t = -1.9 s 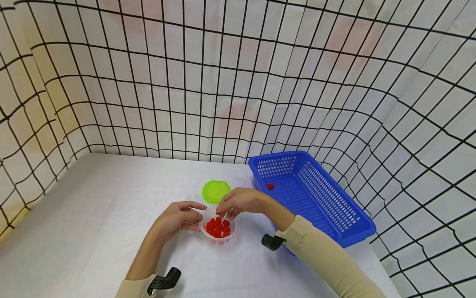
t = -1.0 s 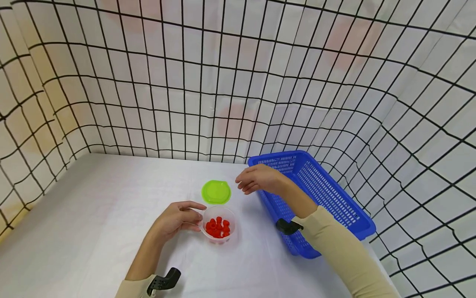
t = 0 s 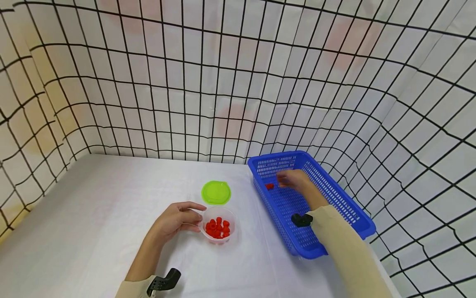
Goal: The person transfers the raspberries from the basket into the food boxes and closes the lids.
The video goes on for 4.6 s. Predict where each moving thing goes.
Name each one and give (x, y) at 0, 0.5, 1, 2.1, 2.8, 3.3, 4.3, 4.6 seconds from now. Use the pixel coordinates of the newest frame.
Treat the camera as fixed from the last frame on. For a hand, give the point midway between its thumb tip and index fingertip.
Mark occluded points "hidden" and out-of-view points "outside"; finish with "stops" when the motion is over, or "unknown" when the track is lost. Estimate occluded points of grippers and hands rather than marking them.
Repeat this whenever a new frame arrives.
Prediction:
red raspberry: (271, 185) (271, 185) (271, 185) (272, 187) (272, 186) (277, 183) (245, 172) (233, 188)
right hand: (281, 174) (279, 180) (276, 183) (276, 185) (275, 184) (280, 182) (251, 171) (238, 186)

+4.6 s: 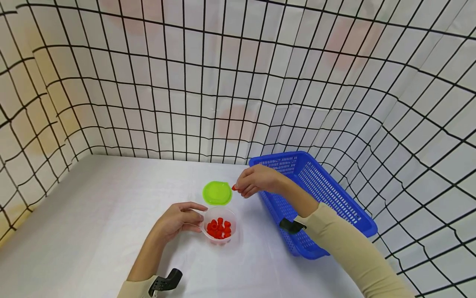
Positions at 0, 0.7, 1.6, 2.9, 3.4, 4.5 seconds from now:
red raspberry: (234, 188) (225, 211) hidden hidden hidden hidden
right hand: (239, 186) (229, 207) (230, 209) (273, 181) (272, 188) (272, 191)

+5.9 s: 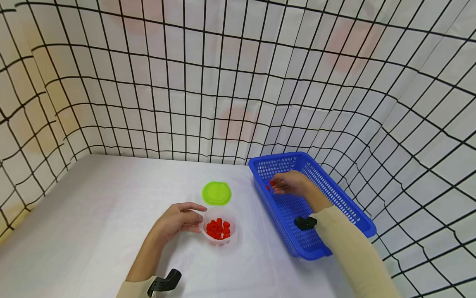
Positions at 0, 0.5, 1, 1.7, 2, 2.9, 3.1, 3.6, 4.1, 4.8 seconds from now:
red raspberry: (272, 183) (264, 173) (242, 187) (224, 215) (223, 219) (224, 220) (224, 220) (224, 222) hidden hidden
right hand: (274, 181) (266, 170) (243, 183) (227, 211) (227, 216) (227, 217) (228, 217) (228, 217) (235, 193) (267, 169)

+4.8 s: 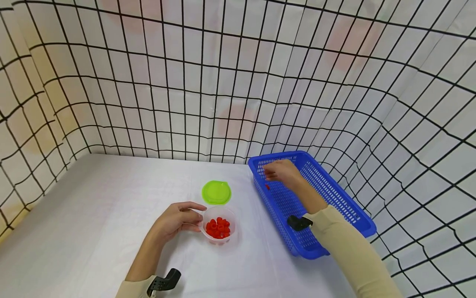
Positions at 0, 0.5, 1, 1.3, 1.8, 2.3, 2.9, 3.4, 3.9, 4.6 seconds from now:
red raspberry: (268, 187) (268, 187) (268, 187) (268, 187) hidden hidden (269, 189) (271, 187) (270, 182) (266, 168)
right hand: (267, 168) (277, 175) (275, 181) (274, 183) (270, 185) (270, 186) (272, 186) (274, 185) (274, 180) (270, 167)

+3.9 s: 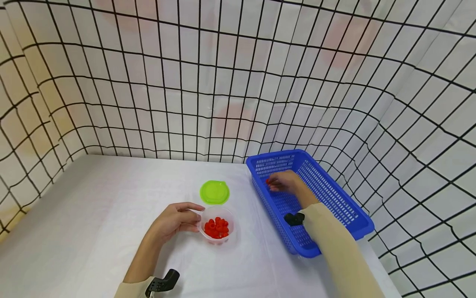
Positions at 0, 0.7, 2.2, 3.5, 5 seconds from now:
red raspberry: (268, 181) (264, 167) (219, 216) hidden hidden
left hand: (205, 212) (205, 212) (205, 212) (205, 213) (199, 186)
right hand: (272, 180) (268, 166) (223, 215) (224, 214) (232, 186)

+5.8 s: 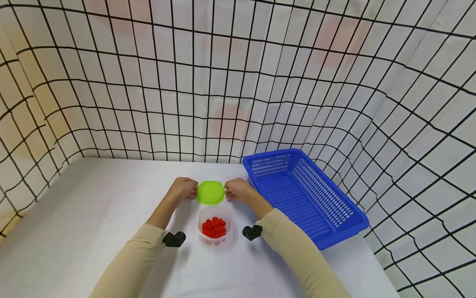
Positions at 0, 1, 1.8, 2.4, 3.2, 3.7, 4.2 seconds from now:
green plastic lid: (210, 193) (210, 192) (212, 185) (213, 182) (216, 176) (215, 184) (215, 211)
left hand: (201, 185) (200, 184) (199, 177) (199, 176) (205, 180) (206, 184) (206, 208)
right hand: (230, 187) (227, 185) (230, 175) (231, 172) (234, 179) (232, 182) (233, 205)

